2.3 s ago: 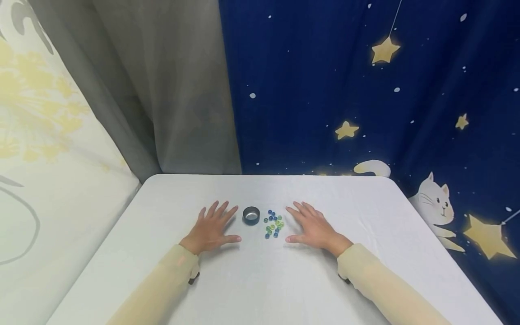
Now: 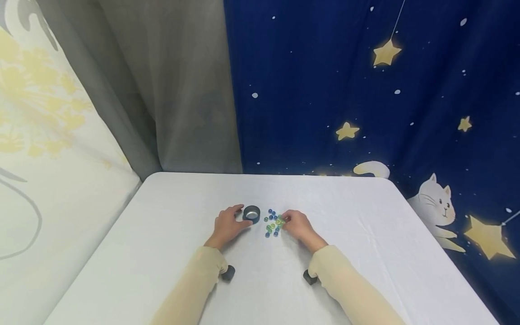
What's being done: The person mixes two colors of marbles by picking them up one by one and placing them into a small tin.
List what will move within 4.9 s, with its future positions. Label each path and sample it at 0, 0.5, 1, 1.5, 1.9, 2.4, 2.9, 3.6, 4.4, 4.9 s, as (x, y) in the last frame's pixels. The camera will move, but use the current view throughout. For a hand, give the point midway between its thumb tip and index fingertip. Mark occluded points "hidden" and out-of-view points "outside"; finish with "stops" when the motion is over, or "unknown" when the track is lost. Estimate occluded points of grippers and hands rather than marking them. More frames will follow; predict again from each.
green glass marble: (280, 217) (280, 217) (280, 217) (280, 217) (281, 218) (279, 217) (276, 215) (272, 213) (266, 213) (264, 213)
left hand: (242, 214) (243, 215) (245, 215) (245, 215) (246, 217) (247, 217) (248, 218) (250, 219) stops
right hand: (278, 223) (278, 224) (278, 225) (278, 223) (278, 221) (275, 218) (272, 216) (269, 214) (262, 213) (260, 212)

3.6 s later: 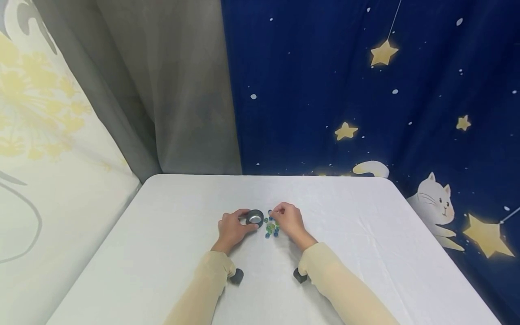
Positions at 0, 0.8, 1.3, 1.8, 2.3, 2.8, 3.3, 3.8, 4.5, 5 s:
green glass marble: (271, 213) (265, 213) (262, 213) (259, 213) (257, 213) (256, 220) stops
right hand: (268, 214) (261, 212) (259, 212) (255, 213) (254, 212) (256, 210) (260, 214) (271, 213) (277, 219) (276, 217)

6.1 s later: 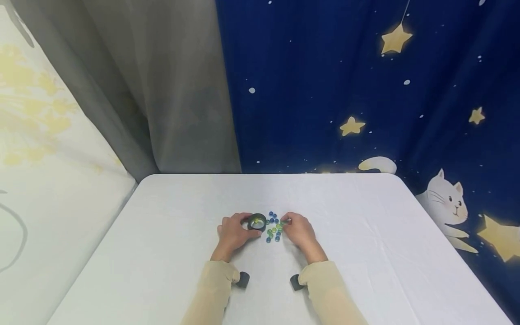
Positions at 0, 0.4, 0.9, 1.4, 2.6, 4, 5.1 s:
green glass marble: (282, 221) (282, 223) (282, 222) (282, 217) (271, 216) (258, 228) hidden
right hand: (278, 223) (278, 225) (279, 223) (278, 218) (266, 217) (263, 212) (275, 229)

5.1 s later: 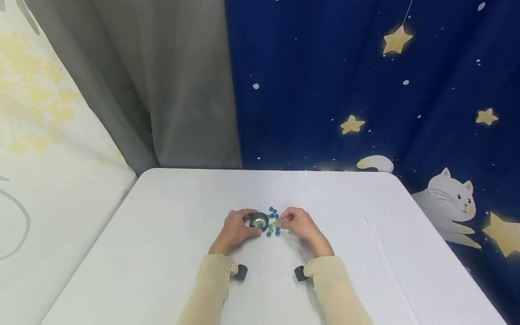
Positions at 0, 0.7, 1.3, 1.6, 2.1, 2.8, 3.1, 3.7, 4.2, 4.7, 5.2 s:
blue glass marble: (277, 233) (277, 233) (278, 233) (277, 231) (277, 230) (276, 225) (275, 221) (271, 215) (266, 217) stops
right hand: (276, 224) (273, 234) (273, 235) (273, 234) (273, 231) (271, 226) (271, 222) (266, 216) (262, 217) stops

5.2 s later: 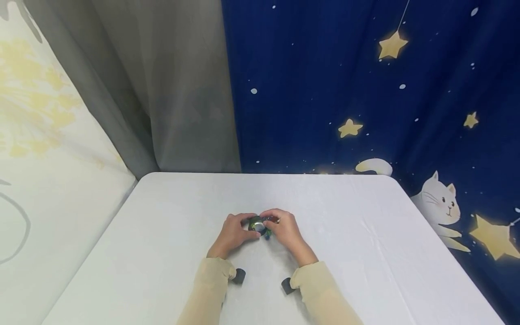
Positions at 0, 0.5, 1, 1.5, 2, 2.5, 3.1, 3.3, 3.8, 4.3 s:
right hand: (257, 220) (257, 220) (262, 214) (268, 216) (270, 226) (270, 232) (271, 234) (271, 233) (271, 231) (268, 226)

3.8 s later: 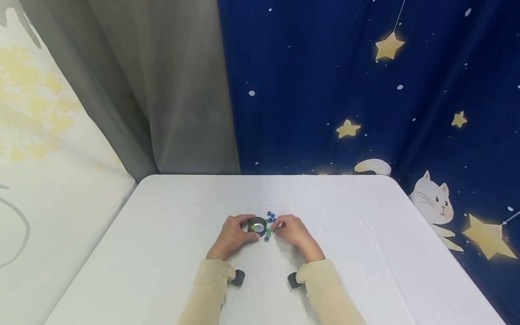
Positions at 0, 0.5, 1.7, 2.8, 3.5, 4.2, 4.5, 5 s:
blue glass marble: (274, 228) (272, 226) (267, 219) (259, 230) hidden hidden hidden hidden
right hand: (271, 232) (267, 228) (262, 221) (259, 218) (269, 221) (271, 231) stops

